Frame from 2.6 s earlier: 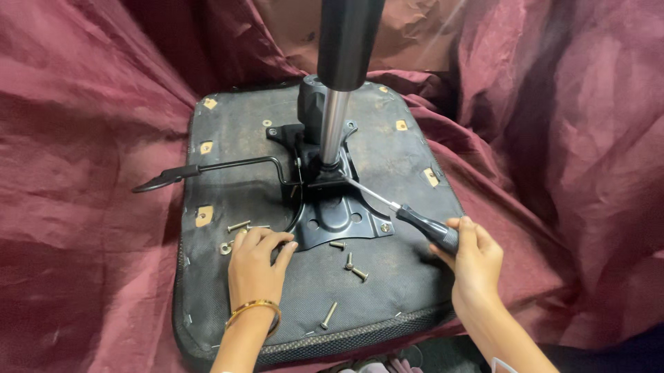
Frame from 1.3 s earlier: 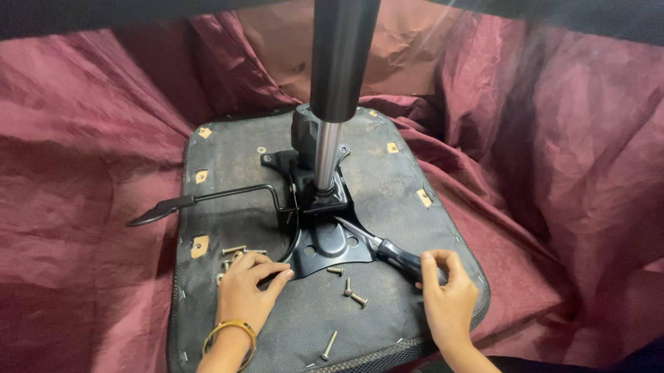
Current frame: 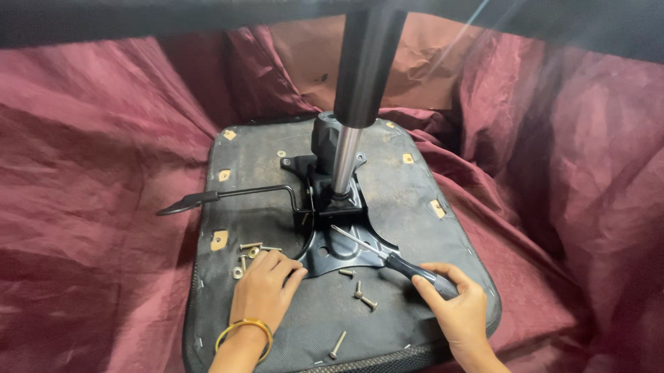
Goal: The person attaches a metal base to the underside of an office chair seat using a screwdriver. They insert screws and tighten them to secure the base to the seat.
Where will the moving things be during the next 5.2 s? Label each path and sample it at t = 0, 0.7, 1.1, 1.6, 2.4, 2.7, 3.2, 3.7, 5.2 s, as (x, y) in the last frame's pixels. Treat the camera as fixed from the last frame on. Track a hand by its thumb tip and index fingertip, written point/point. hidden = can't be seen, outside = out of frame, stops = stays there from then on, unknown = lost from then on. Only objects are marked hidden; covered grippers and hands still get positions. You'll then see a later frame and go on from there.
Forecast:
black-handled screwdriver: (399, 264) (365, 265) (353, 245) (337, 241) (321, 225) (294, 216) (288, 188) (302, 194) (300, 219)
right hand: (417, 281)/(423, 271) (383, 278)/(391, 249) (361, 251)/(374, 208) (340, 249)/(346, 202) (317, 235)/(312, 185) (281, 225)/(275, 186) (274, 198)/(288, 168) (283, 184)/(305, 161) (290, 201)/(295, 160)

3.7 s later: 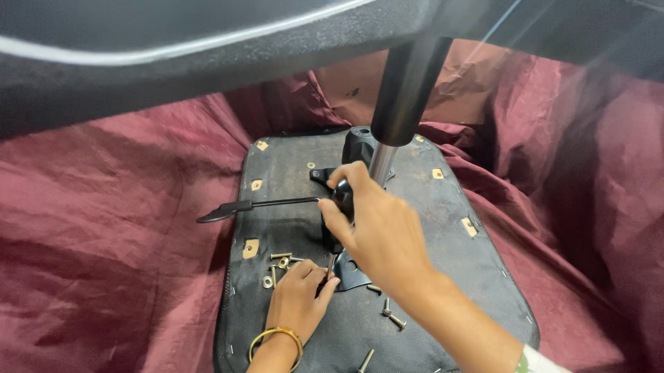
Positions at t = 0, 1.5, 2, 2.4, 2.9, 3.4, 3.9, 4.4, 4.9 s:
black-handled screwdriver: (340, 212) (338, 238) (335, 235) stops
right hand: (322, 202)/(344, 180) (328, 219)/(336, 179) (331, 210)/(335, 184) (340, 219)/(329, 184) (328, 220)/(330, 181) (314, 227)/(340, 195) (322, 240)/(332, 205) (324, 239)/(337, 199) (340, 234)/(320, 184)

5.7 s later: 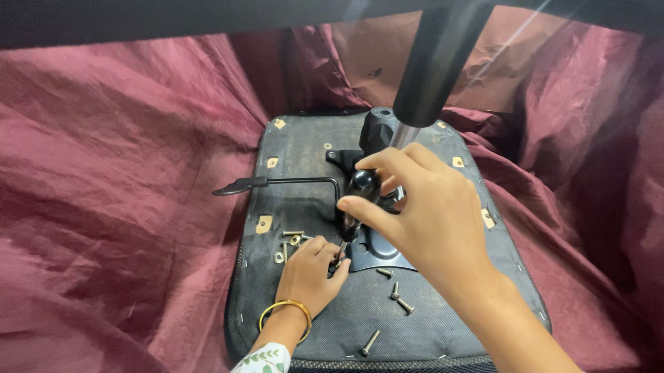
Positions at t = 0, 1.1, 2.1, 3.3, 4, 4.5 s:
black-handled screwdriver: (353, 216) (339, 219) (350, 212) (349, 214) (358, 217) (370, 213)
right hand: (344, 203)/(360, 167) (344, 214)/(327, 176) (339, 201)/(354, 169) (338, 209)/(346, 172) (359, 218)/(345, 177) (357, 189)/(379, 175)

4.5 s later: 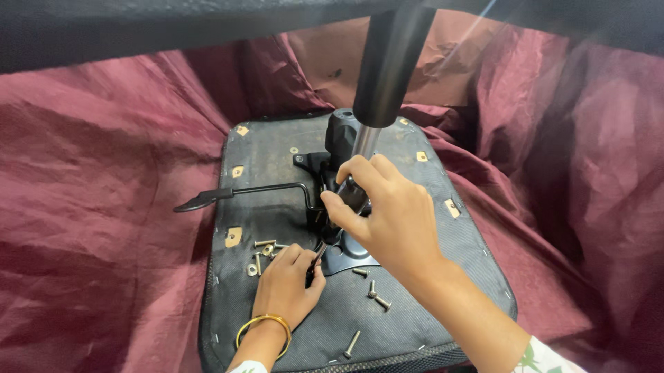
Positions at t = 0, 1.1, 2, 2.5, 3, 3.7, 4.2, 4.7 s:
black-handled screwdriver: (337, 220) (323, 203) (312, 208) (331, 208) (327, 202) (323, 219) (312, 227) (330, 221)
left hand: (318, 268)/(312, 263) (348, 202)/(335, 189) (345, 201)/(336, 194) (354, 206)/(344, 215) (362, 225)/(331, 201) (349, 228)/(328, 210) (345, 215)/(339, 203) (356, 220)/(332, 208)
right hand: (322, 196)/(343, 181) (302, 211)/(297, 176) (319, 205)/(304, 175) (312, 221)/(305, 180) (311, 209)/(311, 183) (310, 239)/(301, 205) (320, 229)/(296, 193) (309, 242)/(309, 204)

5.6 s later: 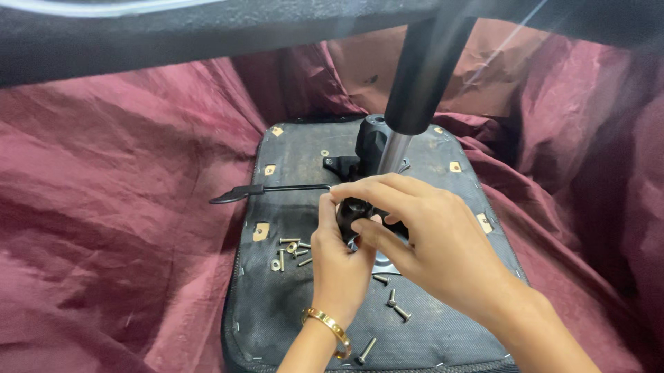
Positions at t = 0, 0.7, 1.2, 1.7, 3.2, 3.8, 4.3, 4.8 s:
black-handled screwdriver: (352, 219) (350, 224) (352, 215) (348, 220) (438, 274) (446, 267) (446, 273) (447, 275)
short metal screw: hidden hidden (331, 261) (316, 266) (322, 275) stops
left hand: (379, 215)/(358, 207) (369, 230)/(356, 205) (295, 272)/(293, 249) (325, 277)/(310, 257) (340, 281)/(314, 257) (337, 279)/(317, 248) (294, 262)/(278, 237) (291, 258)/(281, 232)
right hand: (357, 231)/(338, 191) (351, 235)/(334, 198) (342, 200)/(354, 167) (339, 203)/(380, 182) (457, 290)/(479, 280) (456, 289)/(474, 275) (459, 294)/(476, 280) (459, 296)/(476, 281)

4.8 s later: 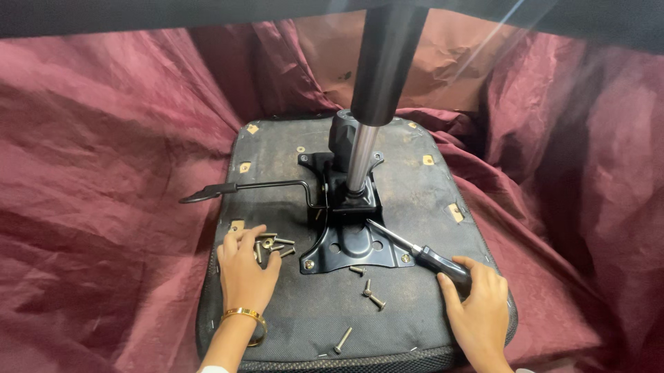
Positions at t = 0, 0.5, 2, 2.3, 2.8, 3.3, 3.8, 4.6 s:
black-handled screwdriver: (428, 259) (427, 259) (418, 262) (418, 261) (418, 263) (420, 266) (423, 270) (363, 226)
short metal screw: (277, 248) (266, 240) hidden (293, 160) hidden hidden hidden (294, 145)
left hand: (276, 254)/(264, 229) (274, 239)/(263, 242) (292, 154)/(285, 159) (295, 151)/(291, 154) (300, 157)/(297, 156) (300, 160)/(301, 155) (301, 165)/(297, 160) (393, 246)/(411, 197)
right hand: (441, 278)/(456, 262) (442, 278)/(458, 262) (435, 282)/(449, 266) (435, 281)/(449, 263) (437, 285)/(451, 267) (437, 285)/(451, 269) (438, 288)/(453, 272) (399, 252)/(413, 221)

